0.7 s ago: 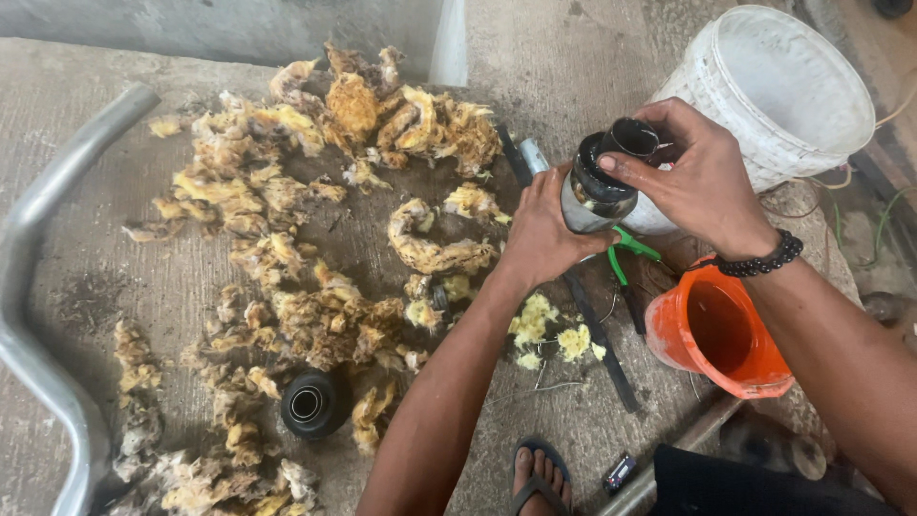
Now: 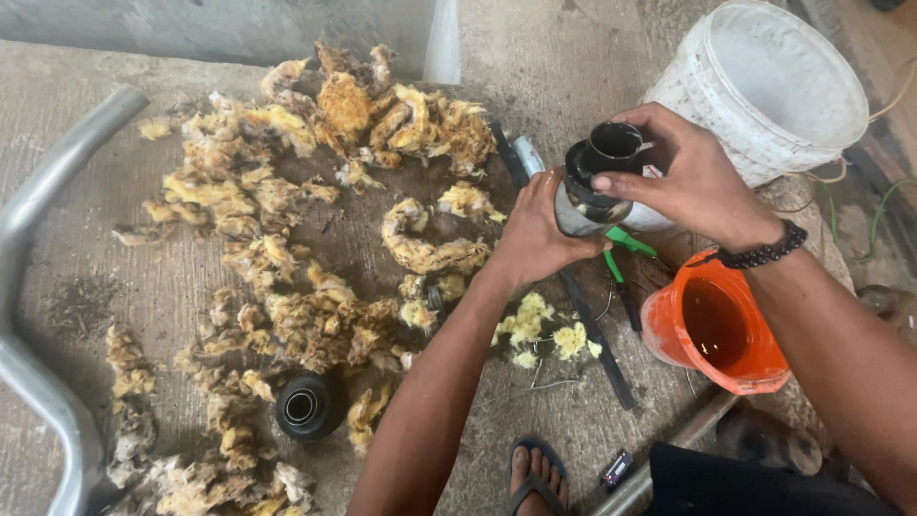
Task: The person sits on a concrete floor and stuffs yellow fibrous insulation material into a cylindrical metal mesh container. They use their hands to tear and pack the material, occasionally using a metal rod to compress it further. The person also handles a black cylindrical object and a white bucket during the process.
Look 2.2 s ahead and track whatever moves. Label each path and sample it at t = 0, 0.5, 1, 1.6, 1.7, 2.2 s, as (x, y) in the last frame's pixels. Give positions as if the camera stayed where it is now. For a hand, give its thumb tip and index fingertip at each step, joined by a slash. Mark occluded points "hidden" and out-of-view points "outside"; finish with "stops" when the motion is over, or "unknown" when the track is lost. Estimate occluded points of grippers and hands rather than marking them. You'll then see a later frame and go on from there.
silver metal muffler cylinder: (580, 212) (581, 216) (579, 213) (576, 215) (580, 212) (580, 192)
left hand: (608, 247)/(573, 170) (609, 255)/(578, 180) (607, 253)/(578, 177) (608, 254)/(571, 161) (621, 255)/(570, 151) (610, 215)/(576, 153)
right hand: (598, 185)/(608, 135) (603, 196)/(618, 140) (600, 185)/(632, 133) (585, 200)/(604, 124) (567, 196)/(580, 128) (569, 152)/(572, 129)

